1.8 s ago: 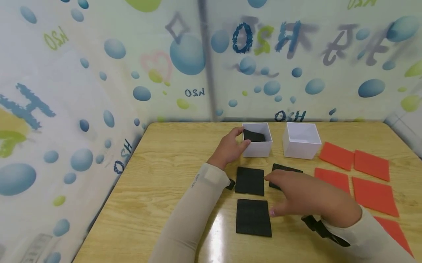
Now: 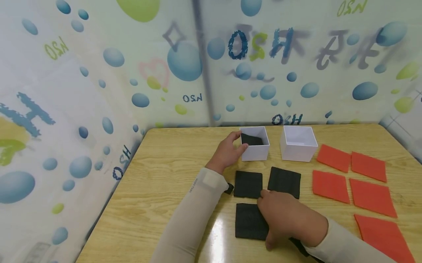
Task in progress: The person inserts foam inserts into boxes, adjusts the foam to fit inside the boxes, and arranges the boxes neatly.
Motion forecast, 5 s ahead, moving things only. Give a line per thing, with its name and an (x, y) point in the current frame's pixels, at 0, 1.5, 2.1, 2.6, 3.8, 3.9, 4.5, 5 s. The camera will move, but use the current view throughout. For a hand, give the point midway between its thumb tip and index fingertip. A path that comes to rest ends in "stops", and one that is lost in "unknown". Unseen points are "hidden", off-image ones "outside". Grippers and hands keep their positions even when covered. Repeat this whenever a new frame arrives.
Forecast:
black foam square: (253, 221) (253, 216) (254, 206) (252, 191) (253, 165) (254, 163) (256, 155) (259, 147)
right hand: (260, 227) (262, 213) (261, 204) (260, 189) (263, 162) (263, 160) (266, 154) (268, 148)

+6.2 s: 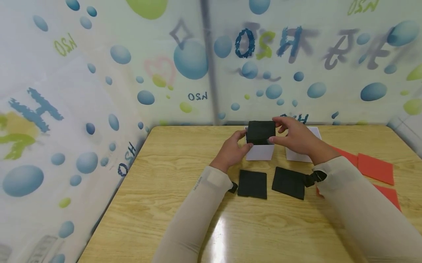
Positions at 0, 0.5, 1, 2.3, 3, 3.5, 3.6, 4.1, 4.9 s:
right hand: (267, 129) (265, 130) (263, 130) (258, 146) (255, 149) (253, 150) stops

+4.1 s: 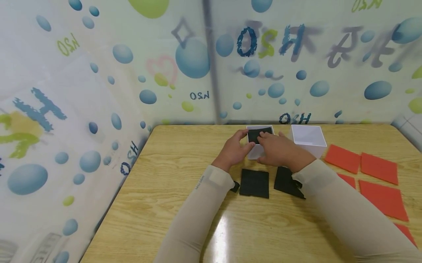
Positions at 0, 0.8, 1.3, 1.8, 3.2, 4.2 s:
right hand: (254, 149) (254, 149) (256, 146) (260, 154) (258, 185) (259, 192)

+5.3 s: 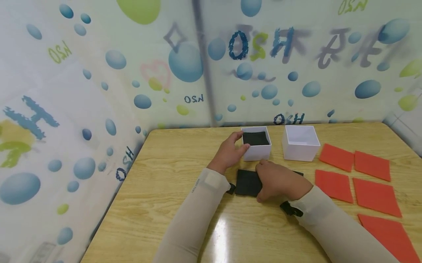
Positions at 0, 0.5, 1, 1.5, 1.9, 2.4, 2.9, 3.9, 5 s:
black foam square: (250, 183) (251, 179) (254, 176) (262, 165) (264, 155) (263, 138) (261, 134) (256, 135) (256, 134)
right hand: (254, 188) (255, 181) (256, 174) (262, 162) (267, 151) (268, 134) (266, 131) (264, 133) (260, 137)

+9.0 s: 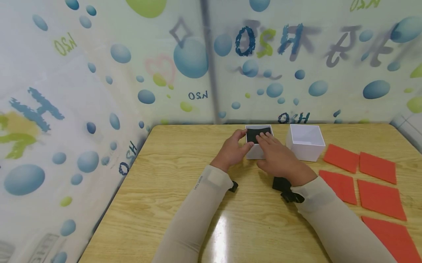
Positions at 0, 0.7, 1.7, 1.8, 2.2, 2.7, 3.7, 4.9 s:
black foam square: (282, 184) (282, 184) (282, 184) (282, 184) (282, 184) (288, 180) (287, 178) (283, 173)
right hand: (255, 149) (260, 141) (281, 165) (283, 168) (294, 179) (296, 184) (297, 186) (288, 175)

